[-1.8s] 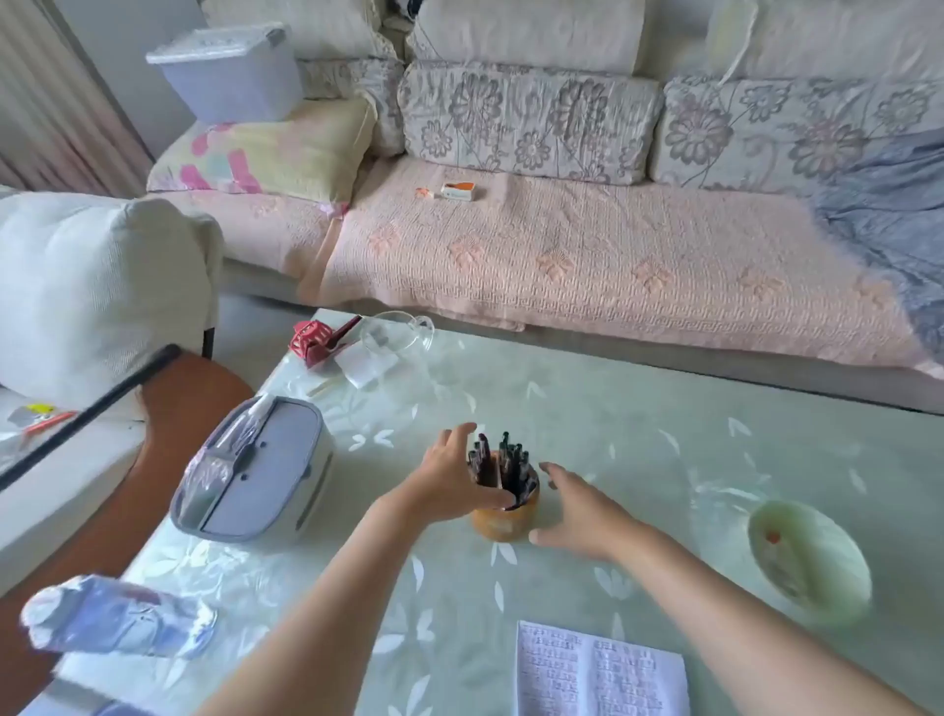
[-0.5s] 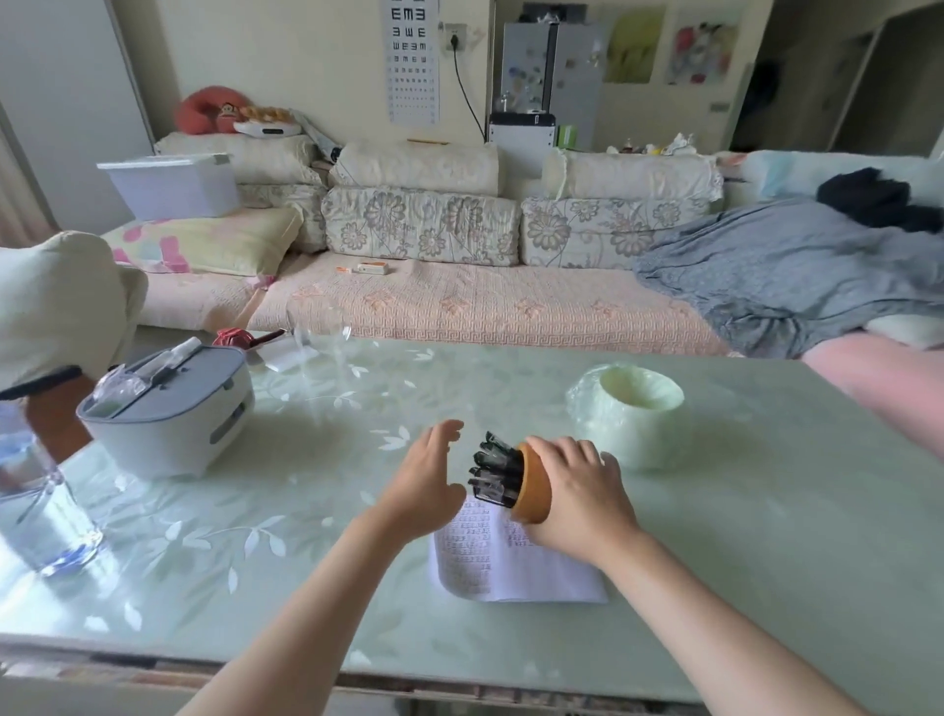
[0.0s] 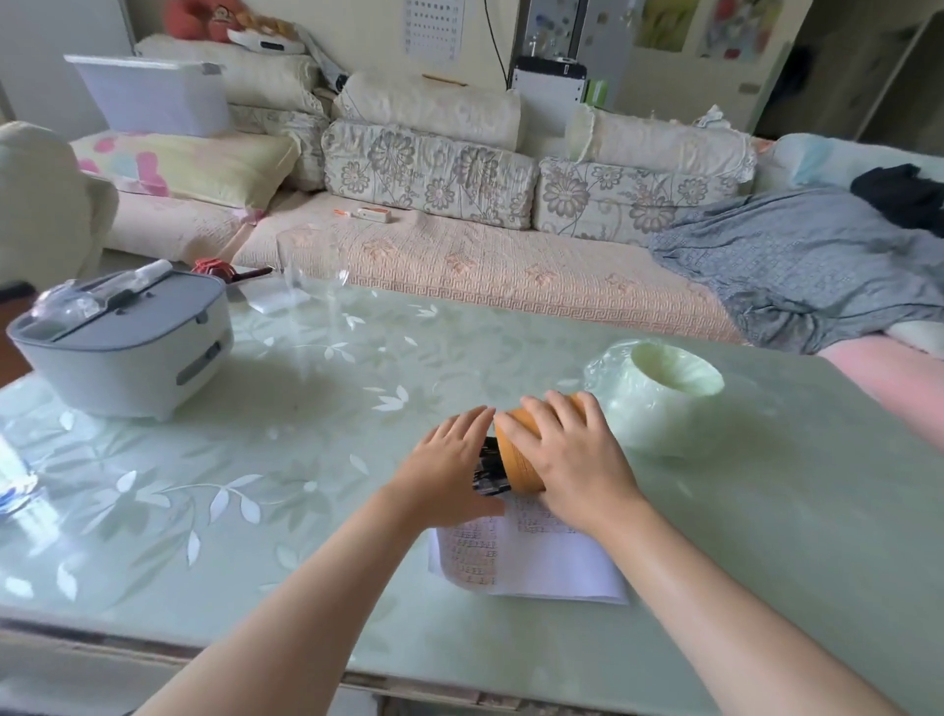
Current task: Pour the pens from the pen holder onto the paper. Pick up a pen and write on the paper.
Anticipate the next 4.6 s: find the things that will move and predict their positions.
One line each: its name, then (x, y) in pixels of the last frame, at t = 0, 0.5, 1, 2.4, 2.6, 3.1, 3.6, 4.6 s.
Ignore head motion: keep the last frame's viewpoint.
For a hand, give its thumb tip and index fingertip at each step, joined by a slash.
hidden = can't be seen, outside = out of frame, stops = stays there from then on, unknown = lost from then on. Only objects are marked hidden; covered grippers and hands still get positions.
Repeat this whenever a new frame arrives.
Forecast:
bamboo pen holder: (522, 449) (567, 454) (607, 458) (405, 364) (409, 351) stops
bunch of pens: (491, 465) (510, 464) (525, 486) (481, 477) (481, 477) (481, 477) (482, 476) (490, 442)
left hand: (508, 501)/(492, 400) (494, 480)/(487, 438) (551, 545)/(536, 455) (406, 361)/(377, 319) (407, 351)/(384, 317) (403, 351)/(359, 308) (472, 545)/(466, 438) (487, 461)/(480, 400)
right hand: (554, 483)/(512, 416) (586, 497)/(560, 420) (613, 492)/(605, 418) (391, 372)/(420, 325) (393, 358)/(426, 319) (431, 374)/(460, 337) (489, 533)/(497, 421) (522, 462)/(510, 438)

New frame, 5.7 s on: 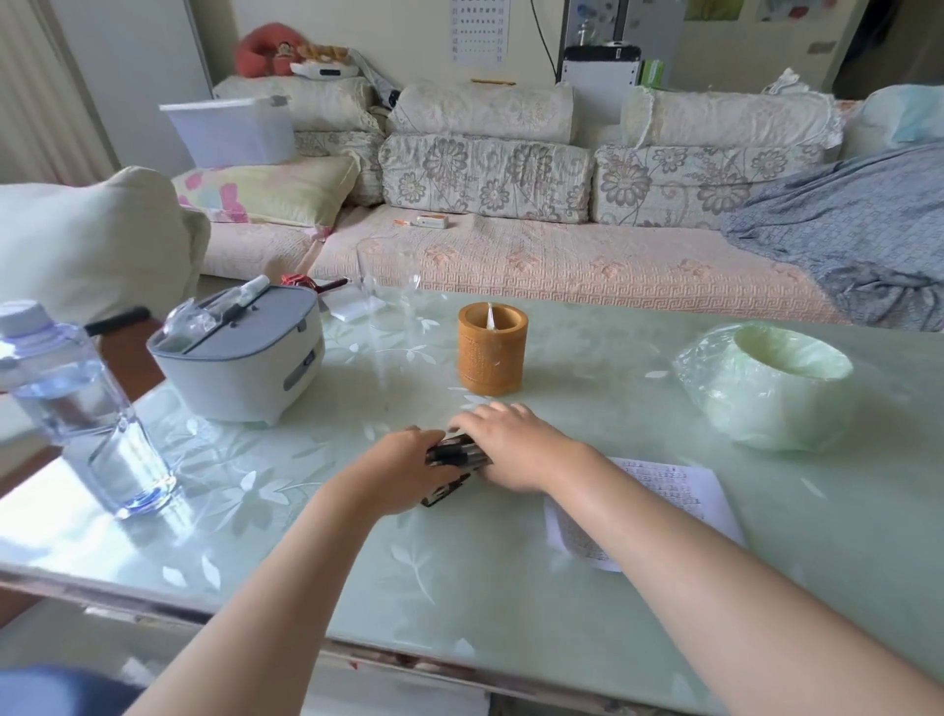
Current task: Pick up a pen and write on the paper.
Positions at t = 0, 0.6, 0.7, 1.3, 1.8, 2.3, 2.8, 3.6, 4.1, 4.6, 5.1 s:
bunch of pens: (453, 458) (467, 463) (466, 460) (461, 458) (419, 470) stops
grey retractable pen: hidden hidden hidden (493, 474) (604, 460) (641, 484) (730, 445) (700, 446) (696, 475) (693, 497) (691, 505)
left hand: (460, 467)/(452, 451) (479, 501)/(465, 426) (477, 492)/(453, 425) (472, 460)/(453, 420) (567, 450)/(569, 410) (593, 538)/(590, 466) (628, 538)/(623, 474) (608, 483)/(608, 448) (608, 500)/(616, 465) (627, 507)/(615, 472) (627, 507)/(616, 470)
right hand: (483, 460)/(452, 424) (521, 451)/(476, 421) (532, 442)/(497, 402) (523, 462)/(490, 468) (628, 471)/(609, 457) (643, 486)/(634, 485) (735, 373)/(743, 433) (696, 412)/(645, 448) (639, 494)/(652, 493) (632, 511)/(652, 513) (634, 516)/(654, 516)

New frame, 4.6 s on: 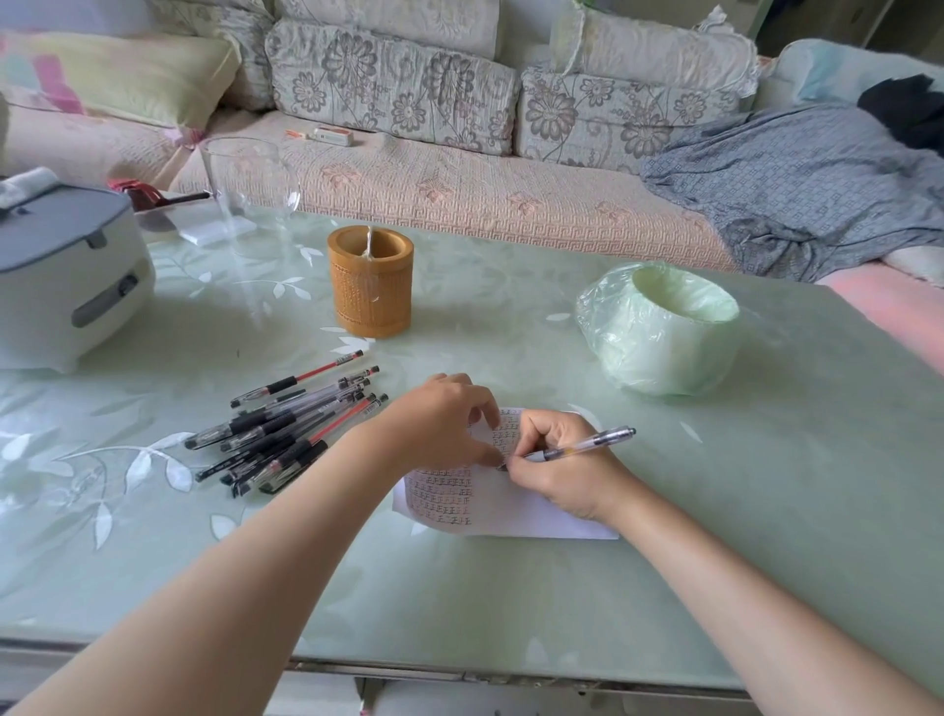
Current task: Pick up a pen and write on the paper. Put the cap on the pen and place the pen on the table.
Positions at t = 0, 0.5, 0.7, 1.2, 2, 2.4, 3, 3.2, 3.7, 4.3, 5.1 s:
grey retractable pen: (572, 449) (569, 458) (572, 458) (569, 460) (568, 460) (569, 459) (570, 417) (556, 401) (489, 379) (431, 360) (428, 354)
left hand: (506, 461)/(498, 423) (506, 461)/(499, 421) (506, 463)/(500, 422) (506, 461)/(499, 420) (505, 459)/(500, 421) (506, 460)/(499, 422) (478, 463)/(479, 415) (480, 465)/(478, 416) (417, 432)/(421, 401) (357, 402)/(352, 399) (343, 345)/(351, 350)
right hand: (510, 466)/(530, 467) (510, 472)/(531, 471) (509, 469)/(532, 471) (509, 475)/(530, 473) (507, 477)/(527, 475) (512, 478)/(531, 474) (539, 387)/(511, 412) (511, 357)/(508, 385) (450, 330)/(468, 382) (439, 355)/(426, 351) (468, 350)/(414, 320)

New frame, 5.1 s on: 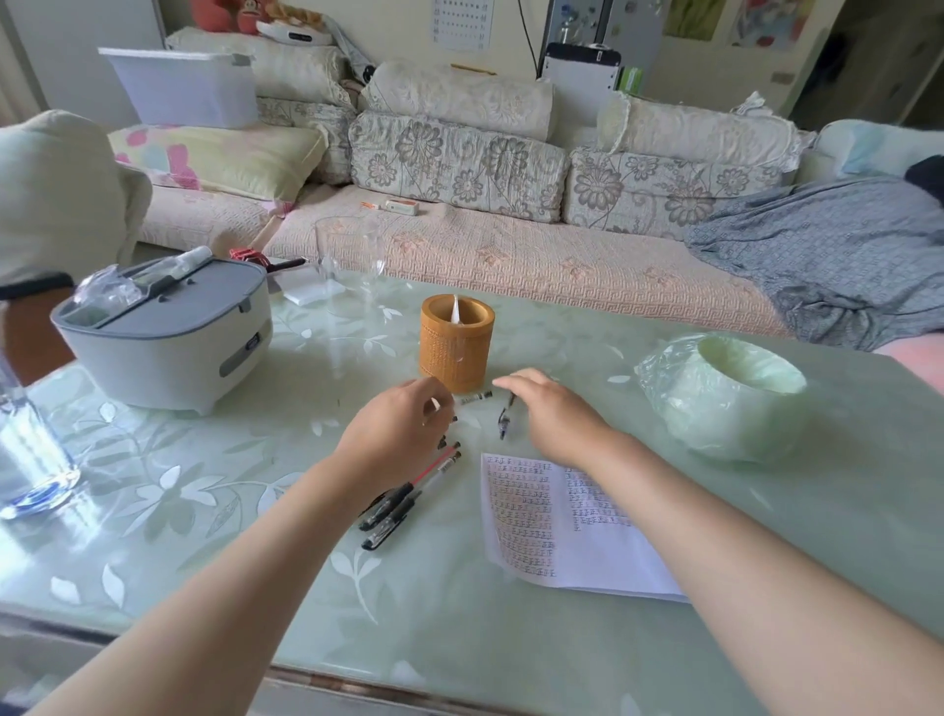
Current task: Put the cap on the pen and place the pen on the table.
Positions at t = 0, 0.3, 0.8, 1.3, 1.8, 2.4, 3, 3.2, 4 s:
white gel pen with black grip: (460, 402) (507, 426) (555, 470) (611, 494) (609, 479) (621, 467) (655, 493) (654, 496) (654, 513)
pen cap with black clip: hidden hidden (499, 461) (571, 484) (560, 464) (552, 483) (556, 478) stops
left hand: (446, 401)/(450, 406) (497, 429)/(499, 424) (510, 463)/(518, 460) (587, 489)/(589, 483) (572, 472)/(577, 469) (543, 470)/(548, 469) (576, 495)/(564, 473) (575, 495)/(565, 472) (589, 509)/(569, 474)
right hand: (547, 408)/(497, 379) (518, 433)/(497, 423) (598, 478)/(576, 468) (592, 488)/(595, 503) (584, 467)/(590, 482) (617, 476)/(592, 473) (604, 505)/(598, 497) (598, 517)/(609, 512) (594, 525)/(615, 526)

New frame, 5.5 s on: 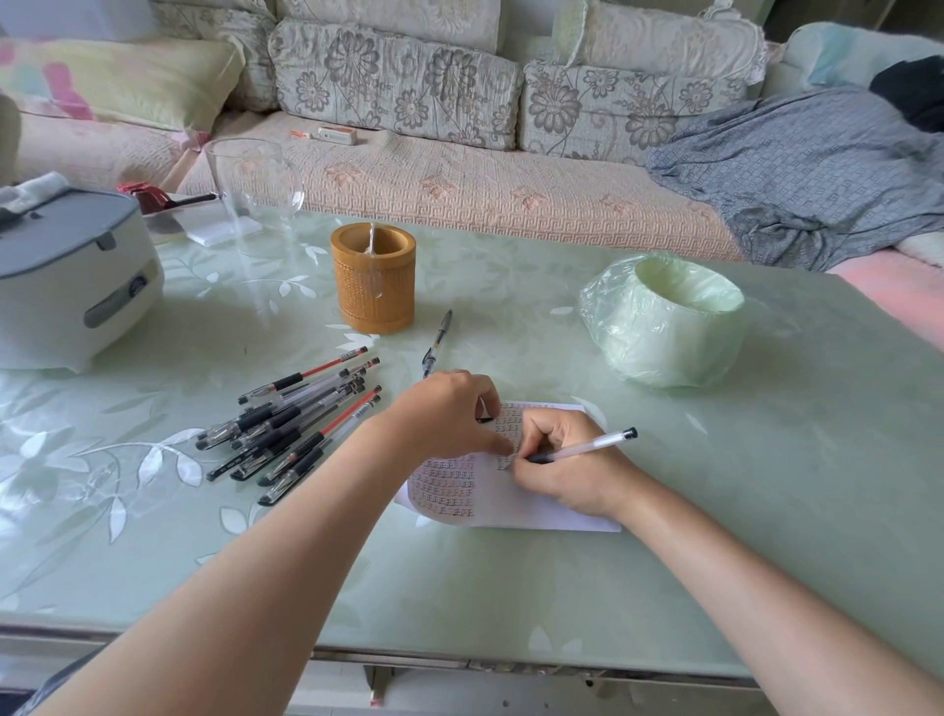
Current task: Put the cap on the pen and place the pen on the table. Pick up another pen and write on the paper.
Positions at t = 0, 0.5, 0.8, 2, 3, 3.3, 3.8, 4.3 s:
white gel pen with black grip: (578, 449) (589, 427) (568, 421) (537, 417) (604, 357) (673, 274) (653, 264) (645, 276)
pen cap with black clip: (484, 418) (484, 417) (475, 423) (502, 425) (581, 333) (677, 214) (650, 253) (644, 271)
left hand: (512, 446)/(495, 410) (512, 444)/(496, 412) (480, 437)/(474, 420) (505, 412)/(491, 438) (539, 386)/(534, 375) (544, 430)/(533, 386) (545, 429)/(534, 385) (502, 395)/(494, 365)
right hand: (520, 465)/(534, 463) (528, 445)/(542, 440) (532, 413)/(508, 395) (514, 428)/(515, 423) (600, 361)/(588, 342) (672, 258)/(665, 246) (657, 278)/(652, 262) (553, 303)/(544, 304)

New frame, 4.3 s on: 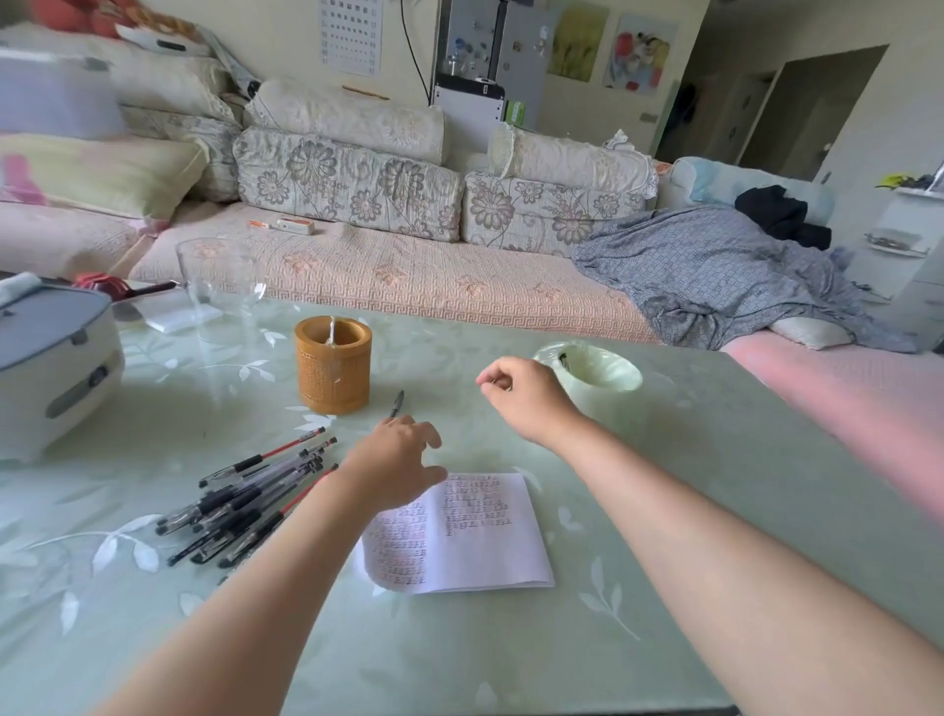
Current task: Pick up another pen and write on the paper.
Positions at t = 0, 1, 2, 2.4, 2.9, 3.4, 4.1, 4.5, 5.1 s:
translucent gel pen with black grip: hidden (270, 536) (423, 492) (465, 501) (478, 497) (486, 493) (516, 505) stops
pen cap with black clip: hidden (229, 573) (374, 491) (425, 491) (435, 486) (424, 492) stops
left hand: (446, 469)/(439, 441) (258, 549)/(263, 538) (390, 496)/(397, 496) (442, 501)/(442, 501) (437, 484)/(447, 473) (421, 500)/(430, 492) (450, 516)/(431, 484) stops
right hand: (487, 387)/(480, 388) (293, 508)/(286, 504) (410, 491)/(402, 499) (451, 496)/(453, 516) (473, 498)/(459, 479) (476, 494)/(449, 463) (466, 527)/(475, 523) stops

